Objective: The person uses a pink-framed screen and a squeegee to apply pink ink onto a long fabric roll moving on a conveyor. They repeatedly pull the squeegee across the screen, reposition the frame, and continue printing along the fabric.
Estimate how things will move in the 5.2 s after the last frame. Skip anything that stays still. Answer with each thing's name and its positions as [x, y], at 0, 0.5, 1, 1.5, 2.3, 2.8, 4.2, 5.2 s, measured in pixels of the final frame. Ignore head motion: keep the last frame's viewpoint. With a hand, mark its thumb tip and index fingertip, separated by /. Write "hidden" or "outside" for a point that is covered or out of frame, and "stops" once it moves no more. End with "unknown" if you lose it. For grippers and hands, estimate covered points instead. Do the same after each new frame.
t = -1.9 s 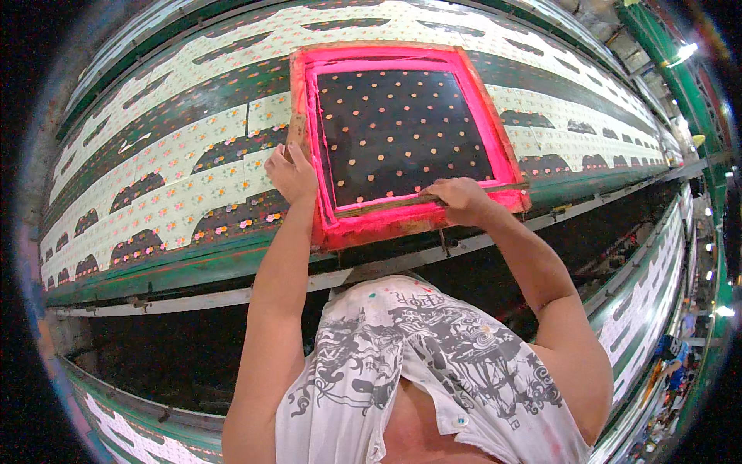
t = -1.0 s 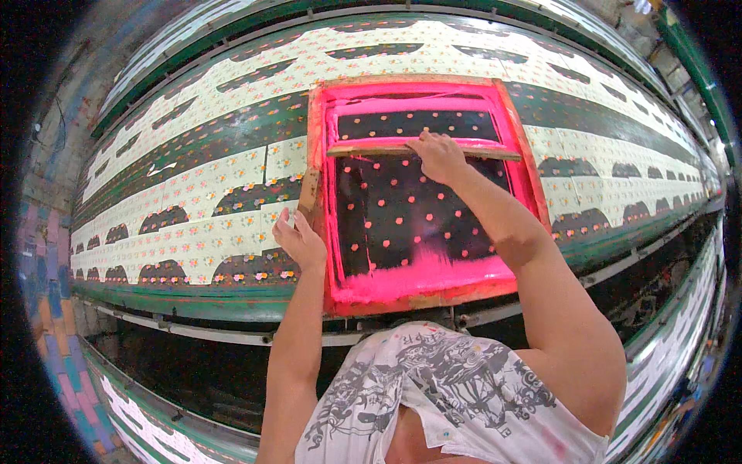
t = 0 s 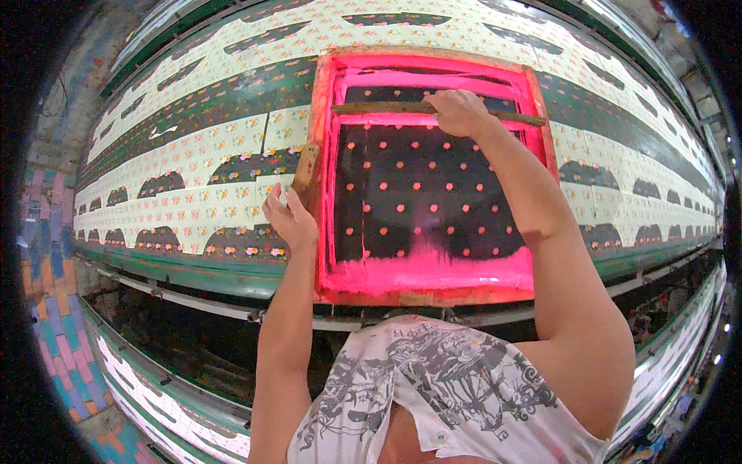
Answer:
pink wooden printing screen: [427, 174] [431, 176] [438, 174] [450, 175] [450, 176] [500, 174] [646, 195] [633, 196]
wooden squeegee: [441, 110] [447, 219] [444, 269] [447, 276] [447, 276] [447, 276] [447, 276] [642, 253]
left hand: [289, 192]/[278, 187] [293, 181]/[284, 175] [290, 174]/[286, 172] [278, 172]/[276, 181] [271, 182]/[282, 181] [286, 169]/[302, 167] [590, 191]/[585, 186] [596, 190]/[580, 190]
right hand: [441, 115]/[428, 105] [449, 233]/[435, 219] [437, 295]/[429, 271] [534, 250]/[540, 225] [569, 223]/[562, 207] [605, 208]/[594, 189] [676, 220]/[669, 212] [643, 257]/[640, 247]

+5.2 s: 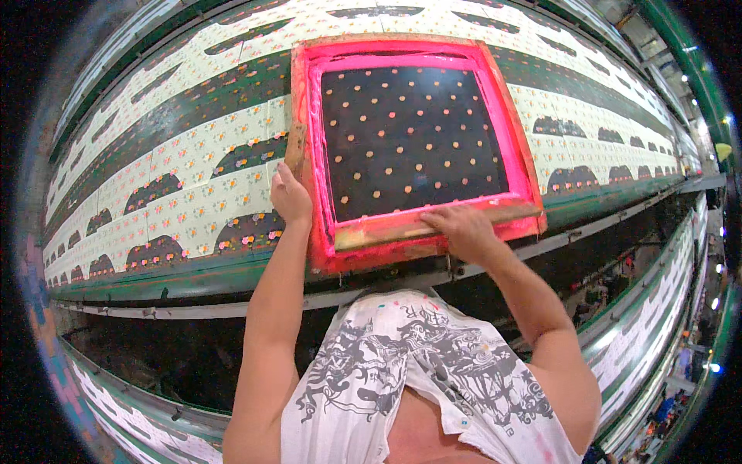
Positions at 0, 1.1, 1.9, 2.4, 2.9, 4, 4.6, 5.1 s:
pink wooden printing screen: [412, 142] [404, 144] [402, 139] [407, 139] [413, 146] [420, 134] [418, 136] [440, 122]
wooden squeegee: [438, 225] [406, 122] [400, 57] [413, 116] [437, 215] [453, 230] stops
left hand: [278, 165]/[289, 169] [282, 174]/[265, 172] [278, 181]/[261, 181] [279, 169]/[265, 169] [282, 162]/[267, 162] [263, 162]/[251, 185] [271, 170]/[269, 184] [270, 155]/[283, 144]
right hand: [447, 230]/[427, 216] [409, 127]/[394, 116] [402, 62]/[389, 54] [417, 121]/[402, 111] [439, 217]/[424, 206] [518, 166]/[516, 143] [538, 154]/[528, 146] [552, 138]/[542, 126]

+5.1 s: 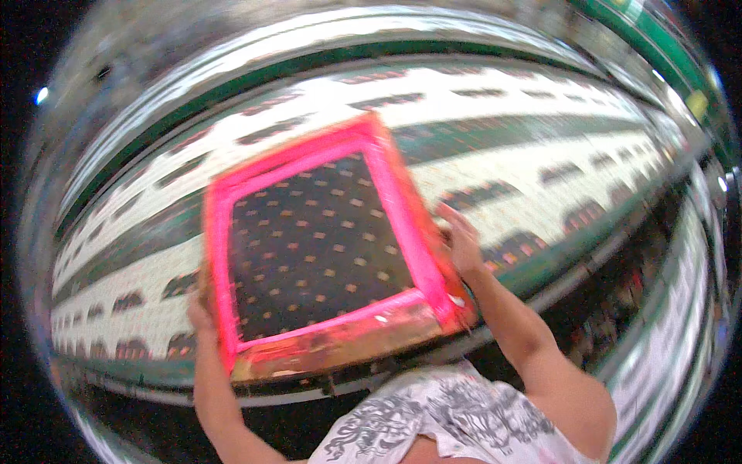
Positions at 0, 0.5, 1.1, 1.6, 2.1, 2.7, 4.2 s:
pink wooden printing screen: [315, 244] [426, 204] [524, 183] [530, 184] [509, 196] [523, 193] [521, 191]
wooden squeegee: [339, 346] [339, 346] [339, 346] [339, 346] [339, 346] [545, 252] [496, 146]
left hand: [194, 288]/[206, 277] [233, 248]/[246, 246] [410, 222]/[409, 217] [434, 227]/[433, 224] [441, 223]/[438, 227] [451, 215]/[442, 231] [457, 228]/[434, 230]
right hand: [448, 220]/[440, 208] [535, 176]/[518, 166] [585, 174]/[573, 169] [592, 174]/[578, 171] [579, 216]/[577, 201] [568, 249]/[556, 243] [502, 148]/[491, 141]

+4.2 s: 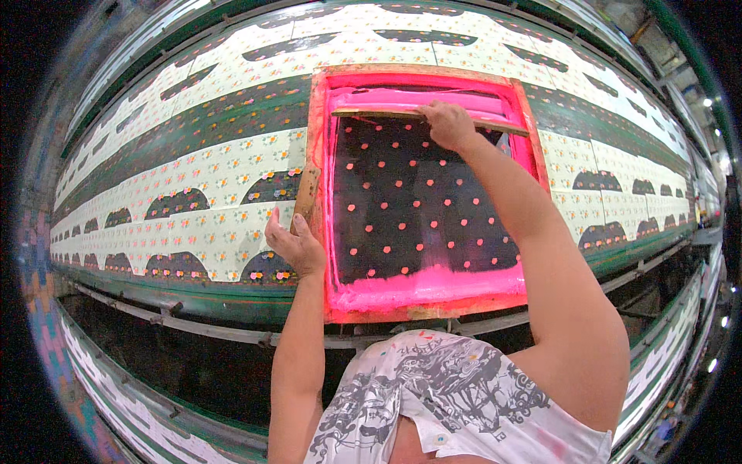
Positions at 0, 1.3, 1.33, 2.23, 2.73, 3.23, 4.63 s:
pink wooden printing screen: [425, 188] [428, 200] [428, 200] [415, 179] [438, 188] [447, 186] [619, 182]
wooden squeegee: [431, 117] [444, 252] [445, 260] [450, 297] stops
left hand: [298, 215]/[276, 210] [297, 205]/[281, 201] [296, 204]/[280, 200] [280, 197]/[273, 209] [275, 201]/[274, 213] [273, 203]/[281, 205] [546, 184]/[541, 178]
right hand: [433, 122]/[420, 109] [450, 252]/[436, 240] [450, 261]/[437, 249] [508, 274]/[510, 247] [552, 216]/[547, 199] [580, 213]/[562, 196] [657, 193]/[648, 186]

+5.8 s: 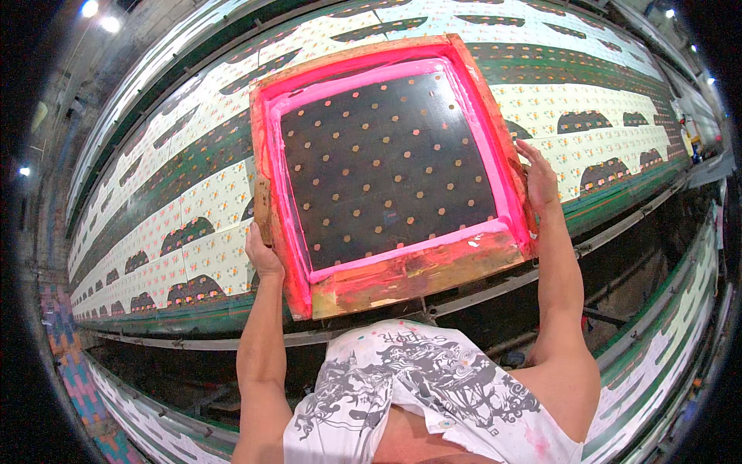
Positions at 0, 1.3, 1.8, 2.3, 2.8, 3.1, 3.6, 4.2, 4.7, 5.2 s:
pink wooden printing screen: [383, 168] [379, 186] [375, 181] [377, 178] [376, 173] [372, 175] [380, 178] [385, 179] [390, 171] [393, 171]
wooden squeegee: [420, 278] [422, 253] [414, 254] [381, 139] [362, 87] [365, 87] [380, 131] [415, 243] [420, 273] [424, 273]
left hand: [250, 224]/[264, 216] [271, 211]/[273, 209] [269, 213]/[271, 210] [262, 228]/[261, 223] [263, 232]/[254, 229] [263, 233]/[254, 230] [262, 225]/[256, 223] [264, 212]/[260, 210] [262, 207]/[263, 210] [255, 212]/[257, 226]
right hand: [536, 150]/[517, 140] [431, 266]/[410, 252] [417, 257]/[392, 245] [378, 144]/[362, 135] [361, 90]/[348, 86] [366, 88]/[353, 84] [378, 136]/[364, 135] [415, 251]/[395, 242] [407, 295]/[398, 265] [506, 198]/[506, 172]

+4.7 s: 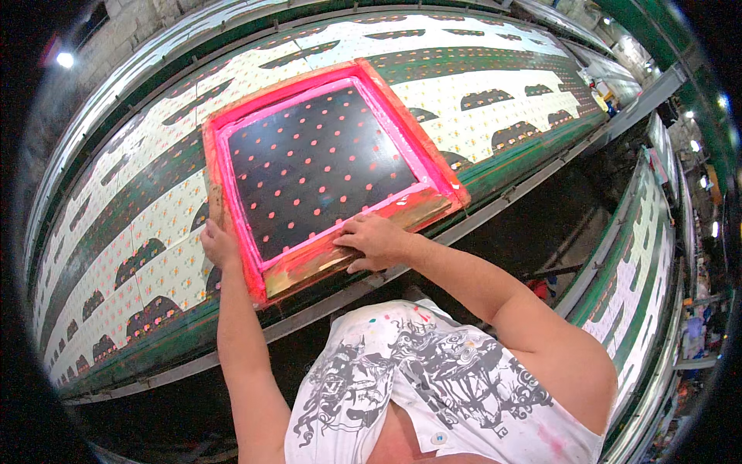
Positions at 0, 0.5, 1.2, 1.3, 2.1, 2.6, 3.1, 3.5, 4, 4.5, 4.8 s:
pink wooden printing screen: [319, 172] [321, 165] [321, 164] [320, 162] [378, 113] [476, 91] [504, 95] [510, 94] [513, 94] [496, 112] [505, 107]
wooden squeegee: [362, 246] [364, 240] [364, 240] [364, 240] [364, 240] [364, 240] [364, 240] [364, 240] [364, 240] [551, 144] [548, 136]
left hand: [208, 219]/[209, 227] [202, 225]/[204, 244] [201, 233]/[211, 243] [199, 238]/[210, 243] [207, 186]/[226, 191] [363, 111]/[370, 118] [432, 116]/[431, 119] [450, 113]/[451, 117] [463, 111]/[459, 116] [451, 117]/[446, 129] [458, 113]/[450, 129]
right hand: [354, 269]/[340, 242] [424, 166]/[418, 145] [448, 134]/[433, 132] [448, 131]/[431, 131] [485, 81]/[464, 82] [530, 77]/[516, 78] [551, 89]/[537, 90] [556, 92]/[542, 93] [557, 93]/[545, 93] [561, 151]/[555, 141] [553, 139]/[546, 133]

